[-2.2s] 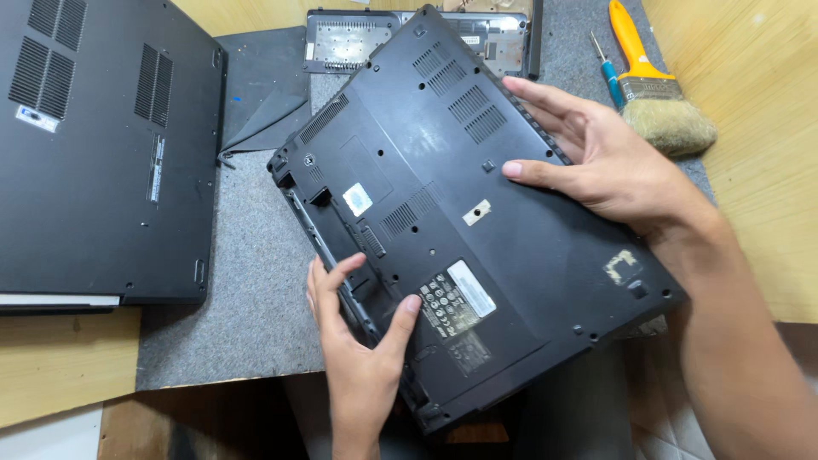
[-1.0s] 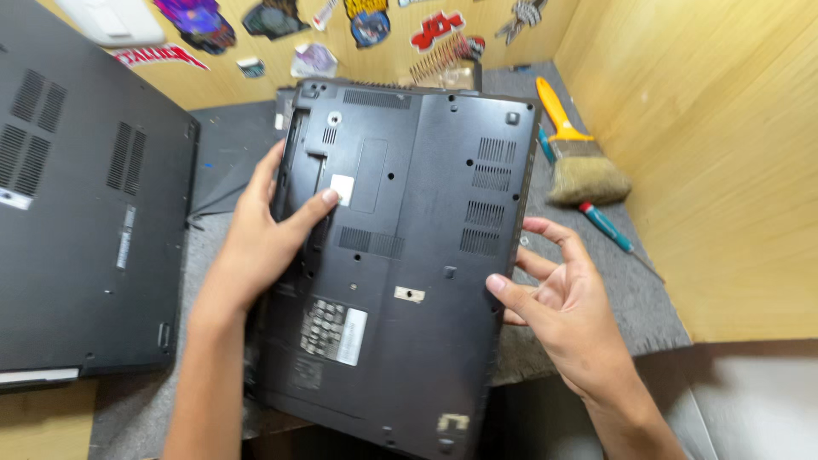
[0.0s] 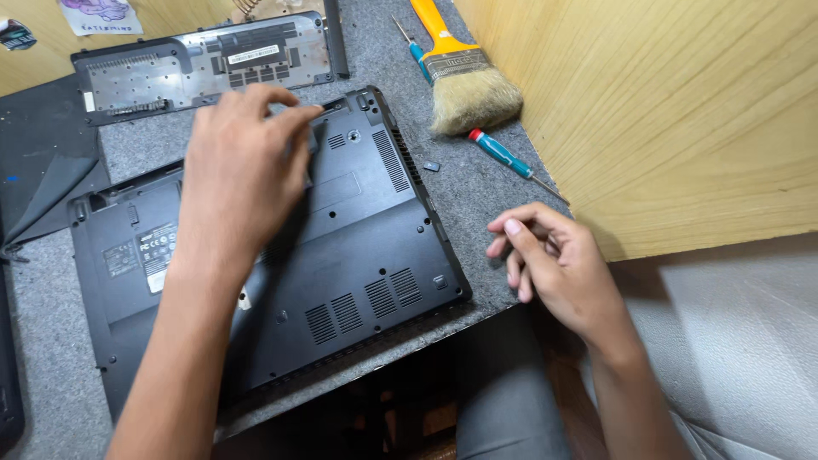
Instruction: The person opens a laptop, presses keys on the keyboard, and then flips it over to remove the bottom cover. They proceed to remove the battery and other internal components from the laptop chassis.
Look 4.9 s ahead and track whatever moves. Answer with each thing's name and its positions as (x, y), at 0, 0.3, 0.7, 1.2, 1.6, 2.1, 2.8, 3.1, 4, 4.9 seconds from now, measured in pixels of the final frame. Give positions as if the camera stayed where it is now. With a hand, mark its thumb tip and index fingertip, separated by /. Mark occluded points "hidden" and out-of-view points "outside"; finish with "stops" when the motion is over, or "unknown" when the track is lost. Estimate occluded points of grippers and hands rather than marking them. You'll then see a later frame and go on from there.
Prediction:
black Acer laptop: (271, 256) (278, 263) (312, 260) (268, 257) (257, 257) (258, 263) (257, 264) (249, 264) (251, 249) (245, 239)
left hand: (311, 138)/(314, 114) (463, 320)/(477, 293) (441, 255)/(442, 271) (445, 319)/(452, 274) (427, 335)/(447, 262) (361, 320)/(375, 282) (392, 317)/(430, 271) (416, 336)/(457, 292) (396, 317)/(436, 307) (298, 359)/(279, 279)
right hand: (509, 231)/(493, 239) (507, 237)/(494, 236) (496, 274)/(463, 252) (487, 287)/(475, 249) (466, 307)/(471, 267) (465, 302)/(464, 271) (460, 304)/(462, 266) (445, 307)/(449, 245) (448, 272)/(439, 225) (458, 253)/(461, 222)

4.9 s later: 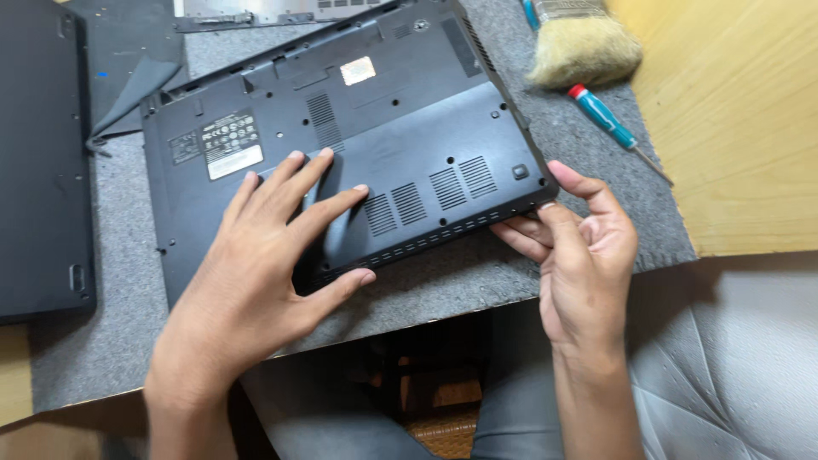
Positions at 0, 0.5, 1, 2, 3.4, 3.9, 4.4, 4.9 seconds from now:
black Acer laptop: (332, 153) (327, 162) (323, 158) (319, 139) (332, 198) (327, 202) (322, 198) (323, 197)
left hand: (369, 285)/(363, 198) (364, 281)/(368, 219) (336, 258)/(383, 224) (322, 254)/(372, 208) (496, 329)/(485, 251) (414, 259)/(426, 238) (455, 326)/(447, 256) (460, 320)/(452, 251)
right hand: (546, 211)/(555, 178) (551, 215)/(563, 182) (542, 211)/(561, 177) (575, 167)/(542, 120) (504, 298)/(492, 243) (491, 351)/(484, 251) (506, 327)/(488, 237) (492, 329)/(494, 233)

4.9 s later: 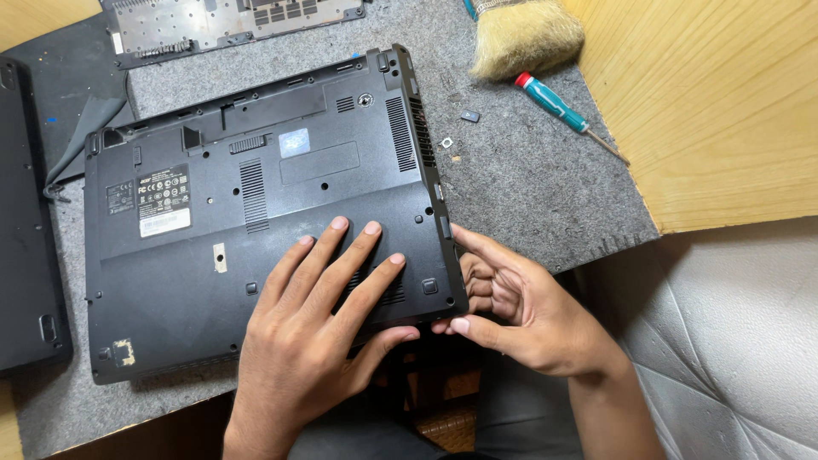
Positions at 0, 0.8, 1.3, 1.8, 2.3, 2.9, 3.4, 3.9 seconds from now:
black Acer laptop: (265, 226) (261, 216) (263, 221) (266, 216) (288, 229) (270, 246) (284, 227) (298, 228)
left hand: (418, 332)/(399, 265) (428, 325)/(431, 268) (407, 317)/(404, 285) (121, 295)/(76, 285) (124, 288)/(123, 295) (107, 324)/(126, 331) (106, 303)/(119, 282) (109, 324)/(124, 284)
right hand: (455, 334)/(452, 236) (451, 311)/(450, 226) (467, 295)/(471, 270) (403, 240)/(436, 164) (436, 182)/(464, 136) (494, 198)/(514, 164) (497, 195)/(562, 165) (505, 184)/(553, 139)

